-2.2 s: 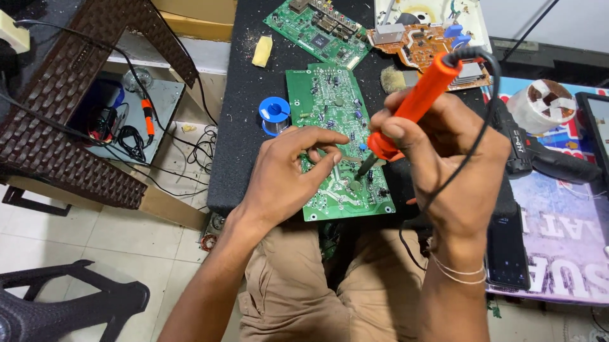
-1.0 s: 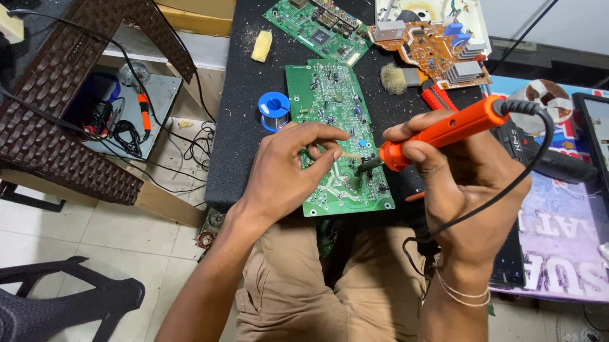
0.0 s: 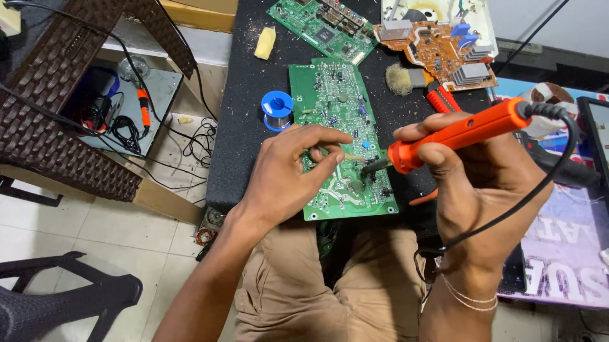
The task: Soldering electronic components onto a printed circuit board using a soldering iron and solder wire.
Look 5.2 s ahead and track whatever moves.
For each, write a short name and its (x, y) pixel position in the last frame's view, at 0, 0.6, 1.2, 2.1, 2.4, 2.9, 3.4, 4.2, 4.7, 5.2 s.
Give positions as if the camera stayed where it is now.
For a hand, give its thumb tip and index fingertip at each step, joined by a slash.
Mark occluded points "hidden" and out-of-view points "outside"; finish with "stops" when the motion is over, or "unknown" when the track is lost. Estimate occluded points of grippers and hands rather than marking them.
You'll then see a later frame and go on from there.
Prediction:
orange soldering iron: (442, 141) (439, 154) (437, 170) (438, 206) (440, 210) (442, 208) (445, 191) (446, 192) (446, 188) (495, 192)
left hand: (342, 154)/(350, 142) (344, 154)/(353, 142) (343, 153)/(353, 141) (343, 152)/(352, 140) (343, 153)/(351, 141) (341, 153)/(350, 141) (339, 153)/(348, 141) (343, 153)/(354, 141) (349, 154)/(360, 137) (358, 161)/(368, 139)
right hand: (430, 131)/(432, 127) (426, 147)/(421, 146) (425, 168)/(420, 173) (426, 215)/(422, 197) (428, 220)/(424, 202) (431, 218)/(437, 196) (442, 198)/(448, 177) (440, 195)/(445, 175) (445, 191)/(445, 170) (508, 192)/(512, 177)

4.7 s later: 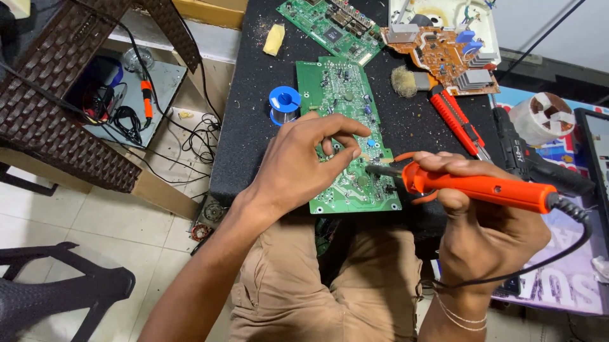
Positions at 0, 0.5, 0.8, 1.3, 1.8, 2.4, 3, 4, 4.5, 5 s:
orange soldering iron: (452, 185) (499, 191) (542, 208) (556, 215) (502, 171) (448, 163) (441, 169) (433, 199) (428, 194) (439, 166)
strand of solder wire: hidden hidden hidden (288, 210) (292, 206) (280, 206) (275, 211) stops
left hand: (356, 151)/(367, 135) (364, 158)/(375, 137) (369, 162)/(386, 142) (372, 169)/(405, 143) (365, 148)/(380, 121) (350, 150)/(366, 129) stops
right hand: (451, 188)/(451, 169) (513, 190)/(516, 178) (607, 236)/(596, 205) outside/(607, 213) (537, 172)/(522, 155) (449, 160)/(448, 147) (440, 168)/(441, 154) (427, 205)/(423, 192) (421, 201)/(418, 185) (435, 171)/(437, 153)

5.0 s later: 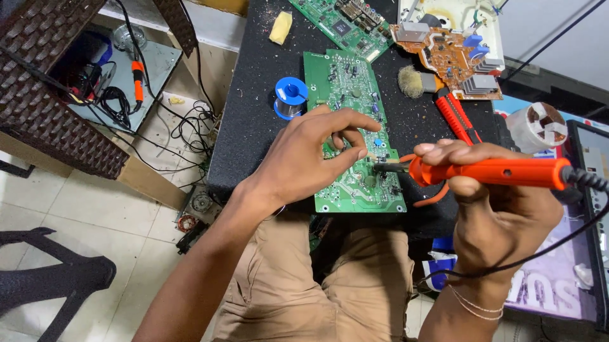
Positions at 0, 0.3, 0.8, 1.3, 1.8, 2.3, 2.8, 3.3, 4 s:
orange soldering iron: (462, 172) (466, 164) (470, 159) (472, 160) (535, 182) (558, 206) (565, 212) (564, 211) (557, 202)
strand of solder wire: (282, 210) (282, 208) (282, 208) (283, 206) (285, 205) (287, 205) stops
left hand: (362, 151)/(378, 132) (359, 150)/(374, 130) (361, 147)/(378, 129) (367, 152)/(388, 127) (370, 161)/(400, 143) (380, 173)/(405, 150) (375, 169)/(400, 148) (389, 166)/(383, 160) (382, 163)/(374, 159)
right hand: (460, 177)/(458, 158) (473, 165)/(463, 146) (479, 162)/(468, 142) (478, 161)/(468, 142) (593, 199)/(580, 169) outside/(606, 198) outside outside/(604, 203) outside/(593, 192)

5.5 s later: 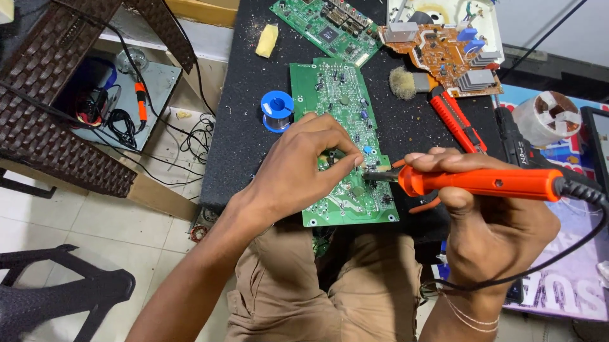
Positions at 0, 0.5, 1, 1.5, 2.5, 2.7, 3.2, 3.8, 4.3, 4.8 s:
orange soldering iron: (452, 181) (442, 199) (451, 190) (453, 184) (449, 128) (451, 127) (450, 130) (446, 132) stops
right hand: (449, 189)/(445, 166) (432, 208)/(436, 187) (445, 195)/(444, 172) (450, 190)/(449, 165) (448, 115)/(446, 107) (457, 114)/(450, 105) (456, 121)/(452, 106) (452, 124)/(445, 107) (450, 130)/(443, 112) (448, 125)/(437, 102)

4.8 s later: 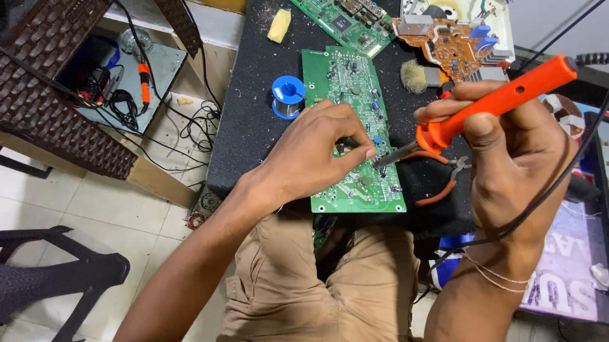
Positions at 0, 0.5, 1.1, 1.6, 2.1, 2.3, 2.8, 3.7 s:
orange soldering iron: (466, 120) (464, 118) (459, 130) (472, 131) (532, 155) (534, 159) stops
left hand: (373, 152)/(367, 153) (370, 146)/(365, 150) (370, 144)/(364, 147) (370, 145)/(363, 151) (380, 162)/(374, 159) (380, 162)/(375, 158) (379, 159)/(373, 157) (382, 155)/(373, 159)
right hand: (472, 109)/(458, 89) (473, 113)/(452, 92) (448, 126)/(449, 115) (470, 114)/(477, 109) (579, 150)/(569, 132) (583, 157)/(571, 140) (577, 159)/(566, 139) (577, 159)/(568, 144)

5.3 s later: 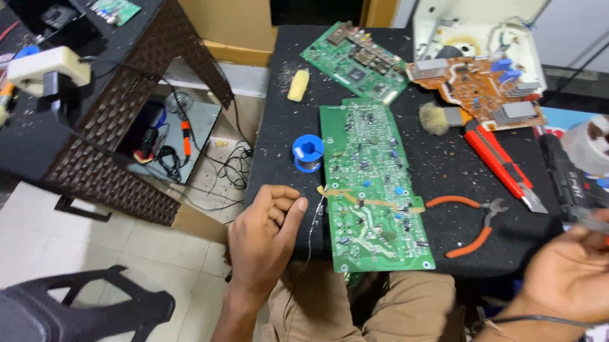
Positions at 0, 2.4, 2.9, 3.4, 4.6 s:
long green circuit board: (371, 185) (371, 185) (371, 185) (375, 180) (384, 183)
left hand: (302, 200)/(297, 203) (309, 190)/(316, 185) (315, 197)/(318, 172) (341, 213)/(334, 188) (359, 208)/(337, 175)

